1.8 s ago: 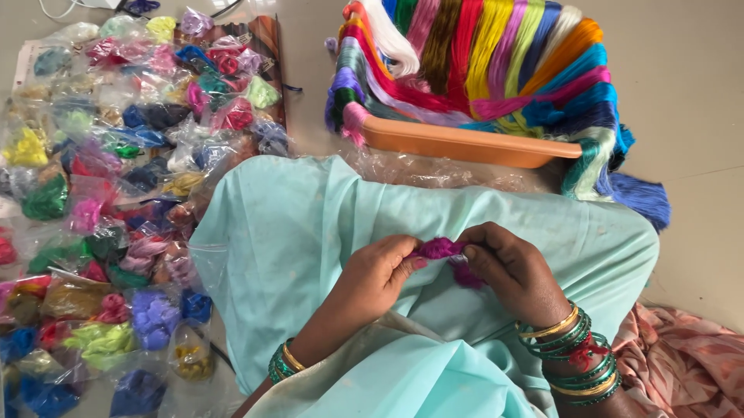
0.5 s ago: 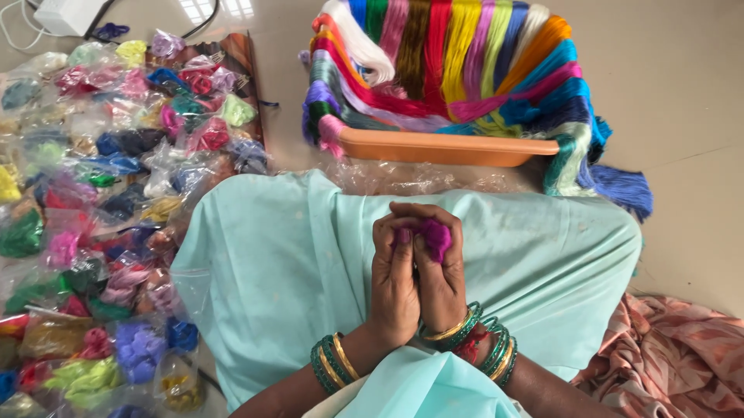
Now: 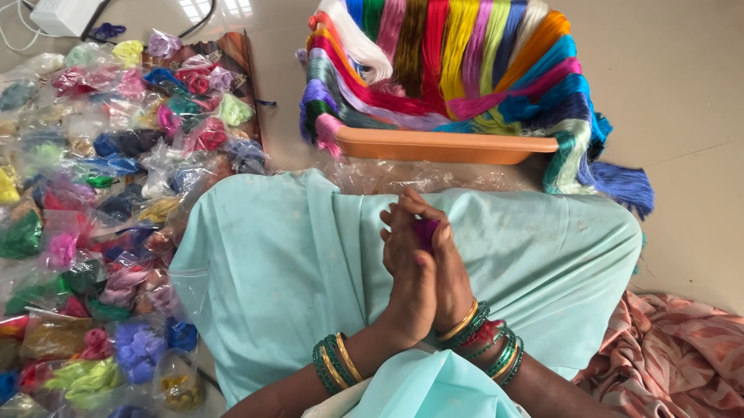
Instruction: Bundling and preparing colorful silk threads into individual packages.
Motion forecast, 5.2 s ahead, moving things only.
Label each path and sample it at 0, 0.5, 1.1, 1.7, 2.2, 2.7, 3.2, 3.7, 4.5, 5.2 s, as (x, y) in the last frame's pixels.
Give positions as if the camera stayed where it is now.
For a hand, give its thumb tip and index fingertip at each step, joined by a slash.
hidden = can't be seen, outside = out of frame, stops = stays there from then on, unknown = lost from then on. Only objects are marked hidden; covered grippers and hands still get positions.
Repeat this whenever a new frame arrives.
magenta silk thread bundle: (425, 232) (452, 235) (444, 242) (417, 255) (428, 254) (432, 259) (466, 246) (402, 238) (407, 248) (403, 278)
small clear plastic bag: hidden hidden (368, 157) (402, 232) (408, 216) (412, 233) (428, 230) (405, 237) (415, 245) (405, 267)
left hand: (422, 255)/(415, 211) (389, 183)/(382, 173) (344, 165)/(343, 150) (407, 218)/(395, 194) (414, 239)/(404, 224) (402, 258)/(413, 253) (408, 248)/(421, 218) (413, 243)/(413, 216) (421, 268)/(426, 210) (420, 265)/(394, 254)
right hand: (439, 230)/(410, 210) (464, 212)/(454, 220) (450, 214)/(441, 219) (397, 253)/(407, 241) (419, 240)/(412, 241) (436, 227)/(427, 234) (484, 229)/(477, 224) (417, 245)/(407, 209) (436, 283)/(422, 274) (430, 285)/(429, 263)

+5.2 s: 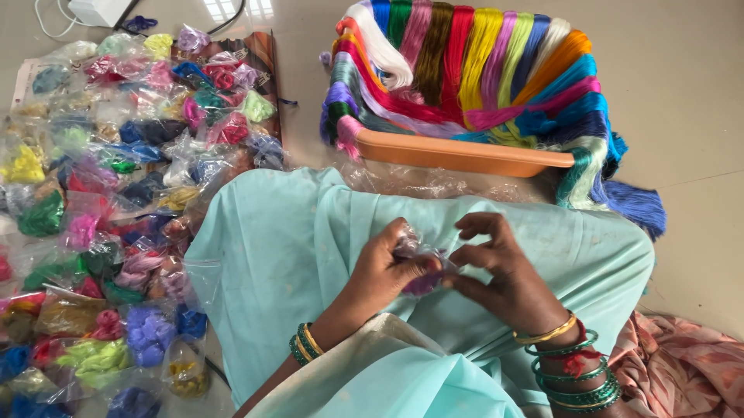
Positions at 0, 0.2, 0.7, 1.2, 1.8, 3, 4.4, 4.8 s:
magenta silk thread bundle: (423, 278) (425, 279) (432, 288) (436, 293) (302, 270) (148, 414) stops
small clear plastic bag: (422, 268) (425, 270) (432, 281) (435, 288) (306, 265) (148, 409) stops
light pink silk thread skein: (348, 135) (348, 135) (348, 135) (348, 135) (348, 135) (348, 135) (384, 184) (369, 210)
left hand: (438, 266)/(413, 255) (431, 257)/(415, 257) (421, 256)/(426, 249) (430, 265)/(417, 257) (274, 263)/(282, 245) (153, 346)/(119, 328) (373, 243)/(347, 198) (373, 221)/(367, 214)
right hand: (447, 287)/(448, 265) (459, 271)/(467, 259) (461, 261)/(456, 254) (449, 276)/(454, 270) (473, 268)/(463, 255) (503, 229)/(506, 212) (401, 159)/(401, 154) (415, 217)/(403, 200)

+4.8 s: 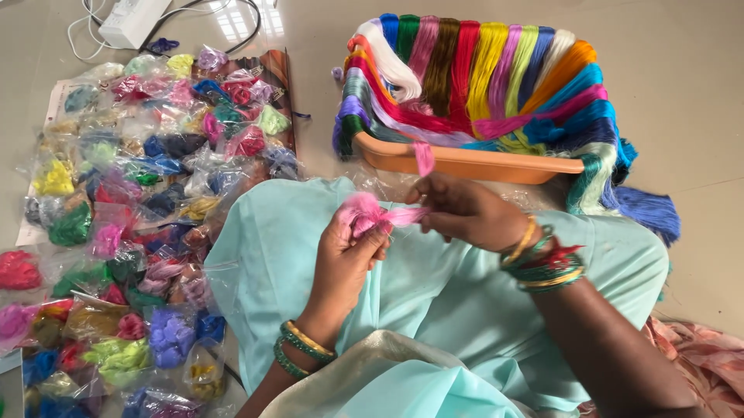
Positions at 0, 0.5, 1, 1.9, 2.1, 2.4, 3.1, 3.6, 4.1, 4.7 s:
light pink silk thread skein: (384, 215) (538, 253) (560, 281) (522, 272) (529, 274) (503, 275) (507, 268) (510, 268) (517, 268) (516, 269)
left hand: (387, 226)/(381, 220) (398, 235)/(400, 236) (439, 268)/(442, 255) (376, 241)/(388, 240) (371, 243)/(377, 244) (371, 240)/(376, 244) (375, 250)/(378, 246) (379, 244)/(383, 242) (377, 250)/(380, 244) (385, 251)/(390, 248)

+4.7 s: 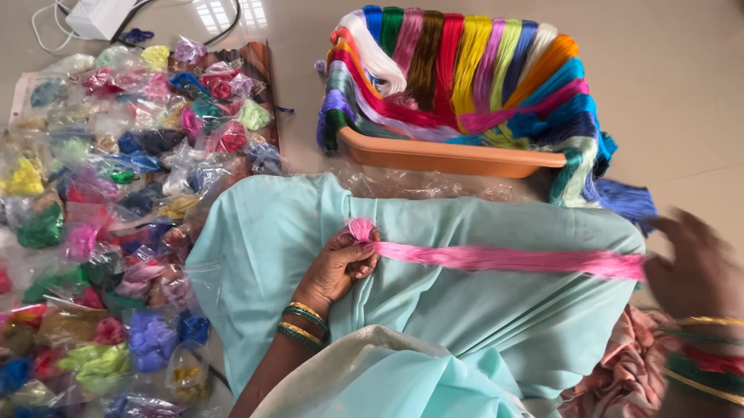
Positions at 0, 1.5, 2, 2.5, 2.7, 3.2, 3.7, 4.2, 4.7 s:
light pink silk thread skein: (500, 259) (482, 231) (507, 262) (519, 252) (503, 244) (489, 252) (482, 251) (482, 261) (500, 232)
right hand: (638, 259)/(640, 224) (511, 233)/(495, 219) (678, 282)/(694, 239) (459, 241)/(437, 216) (630, 235)/(614, 206) (514, 238)/(496, 206) (567, 232)/(548, 208) (568, 213)/(571, 193) (607, 235)/(578, 204)

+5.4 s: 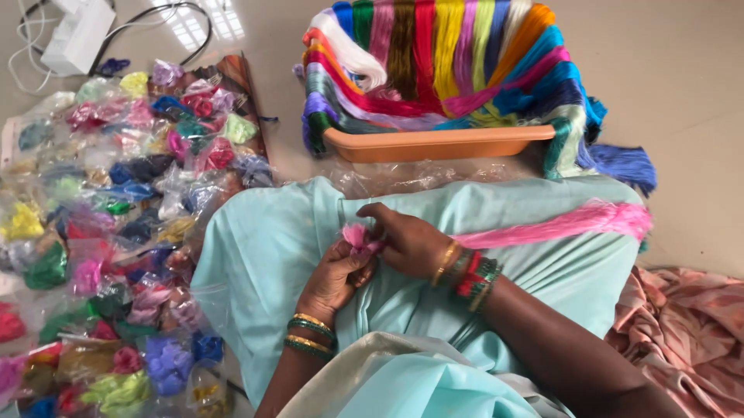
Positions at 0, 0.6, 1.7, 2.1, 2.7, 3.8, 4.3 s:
left hand: (363, 249)/(367, 244) (364, 247)/(370, 239) (366, 245)/(373, 241) (366, 251)/(371, 243) (365, 250)/(372, 241) (362, 249)/(369, 239) (364, 249)/(361, 259)
right hand: (386, 252)/(369, 211) (684, 241)/(678, 221) (674, 246)/(681, 209) (398, 249)/(382, 219) (674, 233)/(663, 226) (683, 228)/(671, 212) (390, 259)/(373, 212)

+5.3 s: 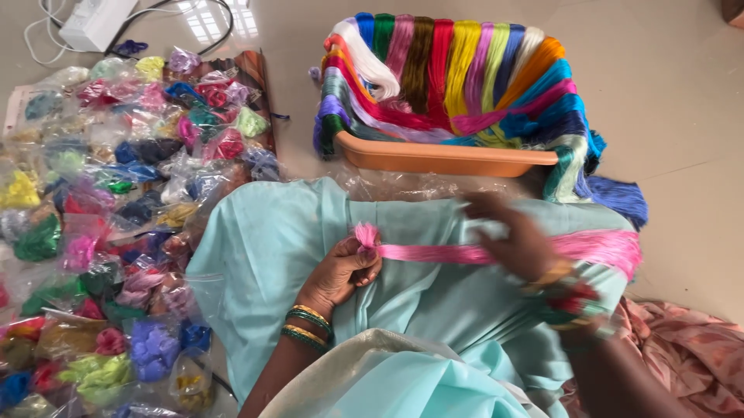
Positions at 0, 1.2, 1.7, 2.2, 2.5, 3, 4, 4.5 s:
light pink silk thread skein: (477, 253) (507, 257) (513, 249) (511, 250) (468, 228) (503, 251) (510, 254) (512, 250)
right hand: (482, 234)/(472, 199) (405, 267)/(397, 234) (662, 244)/(655, 235) (430, 259)/(423, 217) (491, 231)/(473, 220) (657, 265)/(648, 227) (661, 272)/(660, 239) (402, 254)/(381, 230)

